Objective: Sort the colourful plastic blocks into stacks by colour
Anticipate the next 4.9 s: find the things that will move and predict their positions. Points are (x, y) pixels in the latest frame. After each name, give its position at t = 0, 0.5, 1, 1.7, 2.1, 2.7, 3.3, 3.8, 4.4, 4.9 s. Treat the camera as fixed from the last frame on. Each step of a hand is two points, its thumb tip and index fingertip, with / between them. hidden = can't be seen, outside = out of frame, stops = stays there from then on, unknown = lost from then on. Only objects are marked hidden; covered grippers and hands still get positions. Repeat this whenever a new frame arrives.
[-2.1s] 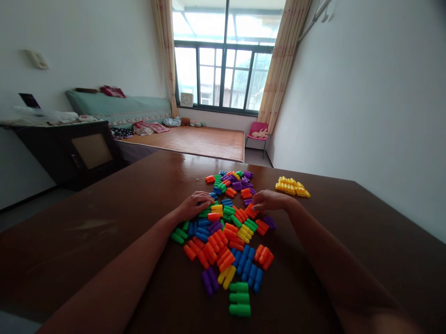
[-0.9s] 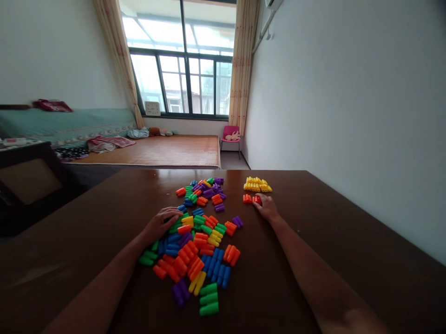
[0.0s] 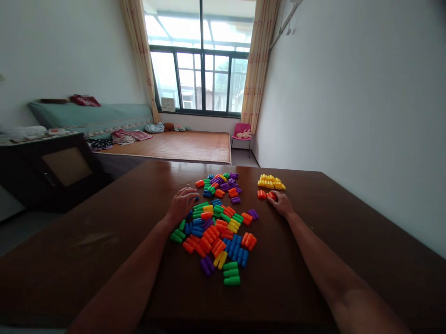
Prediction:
orange plastic block: (272, 196) (273, 196) (273, 196) (278, 197) (277, 196) (264, 189) stops
orange plastic block: (247, 219) (247, 219) (247, 219) (247, 219) (247, 219) (247, 219) (247, 219) (247, 219) (247, 219) (238, 207)
green plastic block: (231, 274) (236, 273) (225, 219) stops
pile of colourful blocks: (215, 227) (213, 224) (211, 195) (207, 196) (208, 196) (211, 198) (211, 196) (211, 196) (211, 196) (217, 194)
purple plastic block: (254, 214) (254, 214) (254, 214) (254, 214) (254, 214) (254, 214) (254, 214) (254, 214) (254, 214) (246, 202)
left hand: (197, 197)/(202, 196) (243, 286)/(254, 270) (224, 226)/(232, 218) (189, 188)/(192, 186) (188, 186)/(191, 190) (191, 191)/(194, 191) (192, 191)/(194, 191) (195, 178)/(197, 179) (166, 233)/(169, 221) (205, 198)/(206, 191)
right hand: (269, 197)/(270, 192) (269, 198)/(271, 193) (270, 198)/(272, 193) (273, 199)/(276, 193) (273, 197)/(275, 193) (259, 192)/(260, 187) (260, 193)/(259, 186) (260, 193)/(259, 187) (257, 190)/(257, 193) (243, 212)/(242, 203)

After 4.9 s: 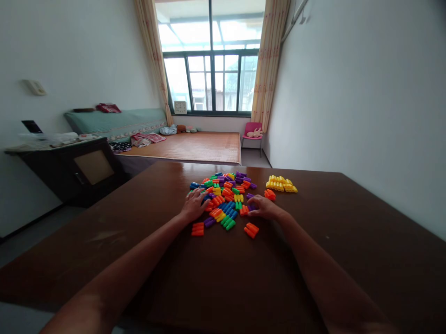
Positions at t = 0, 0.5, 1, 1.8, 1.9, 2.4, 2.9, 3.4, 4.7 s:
orange plastic block: (244, 211) (243, 208) (243, 205) (280, 194) (278, 194) (275, 197) hidden hidden hidden
orange plastic block: (251, 230) (251, 230) (251, 230) (251, 230) (251, 230) (252, 224) (243, 201) (279, 192) (275, 195)
left hand: (210, 200)/(211, 192) (242, 209)/(244, 205) (240, 212)/(240, 206) (241, 210)/(247, 206) (243, 212)/(249, 209) (255, 228)/(256, 219) (240, 208)/(243, 188) (226, 191)/(230, 185) (211, 191)/(214, 189)
right hand: (250, 216)/(248, 206) (254, 197)/(255, 200) (242, 214)/(240, 205) (283, 197)/(282, 190) (280, 198)/(278, 191) (270, 191)/(269, 188) (251, 203)/(248, 195) (280, 191)/(279, 187) (268, 197)/(270, 188)

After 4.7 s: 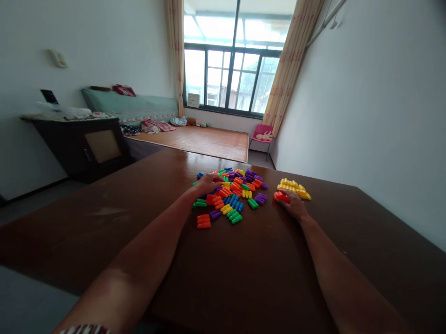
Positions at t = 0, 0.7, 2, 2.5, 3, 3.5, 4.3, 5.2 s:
orange plastic block: hidden (222, 200) (230, 198) (305, 204) (298, 205) stops
left hand: (220, 183)/(223, 182) (220, 205)/(225, 200) (236, 194)/(235, 190) (220, 180)/(219, 179) (218, 200)/(220, 195) (209, 215)/(211, 210) (225, 190)/(223, 191) (238, 196)/(234, 189)
right hand: (278, 199)/(280, 191) (267, 193)/(266, 183) (235, 204)/(235, 190) (302, 205)/(306, 203) unknown

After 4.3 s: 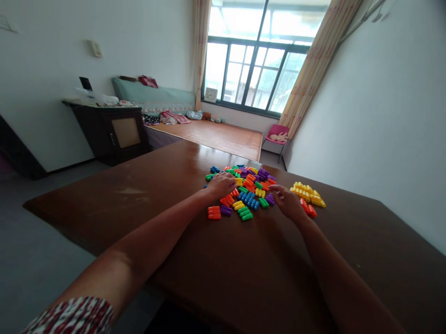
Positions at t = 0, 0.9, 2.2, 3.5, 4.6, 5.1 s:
orange plastic block: hidden (242, 184) (315, 204) (306, 203) hidden hidden
orange plastic block: hidden hidden hidden hidden (285, 184) (320, 210)
left hand: (237, 185)/(235, 186) (250, 192)/(246, 186) (251, 192)/(249, 191) (252, 184)/(257, 181) (258, 193)/(254, 186) (253, 193)/(253, 189)
right hand: (273, 193)/(269, 190) (264, 196)/(261, 186) (317, 205)/(317, 201) (323, 200)/(320, 193) (286, 191)/(287, 182) (317, 214)/(318, 209)

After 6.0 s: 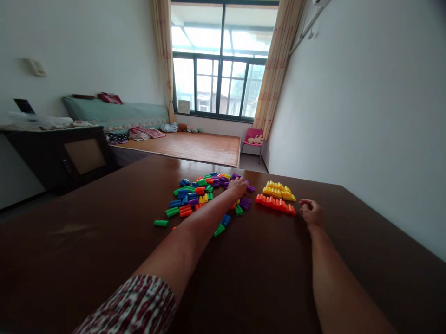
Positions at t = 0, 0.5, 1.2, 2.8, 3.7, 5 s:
orange plastic block: hidden (233, 192) (284, 191) hidden hidden hidden
orange plastic block: hidden hidden hidden (216, 186) (224, 198) (284, 202)
left hand: (244, 189)/(248, 187) (232, 192)/(236, 191) (226, 207)/(233, 199) (215, 189)/(217, 188) (222, 203)/(225, 201) (220, 203)/(222, 202)
right hand: (304, 205)/(301, 201) (297, 191)/(295, 187) (275, 196)/(276, 187) (280, 188)/(278, 183) (227, 202)/(232, 195) (282, 202)/(283, 191)

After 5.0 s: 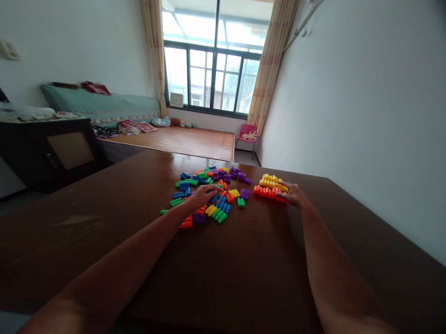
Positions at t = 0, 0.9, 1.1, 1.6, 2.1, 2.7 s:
pile of colourful blocks: (210, 190) (210, 190) (210, 190) (210, 190) (208, 200) (210, 196)
left hand: (222, 193)/(223, 193) (220, 193)/(223, 194) (213, 198)/(220, 198) (224, 176)/(225, 170) (219, 191)/(223, 189) (222, 175)/(223, 176)
right hand: (276, 193)/(277, 182) (260, 197)/(253, 196) (257, 197)/(251, 196) (250, 195)/(245, 195) stops

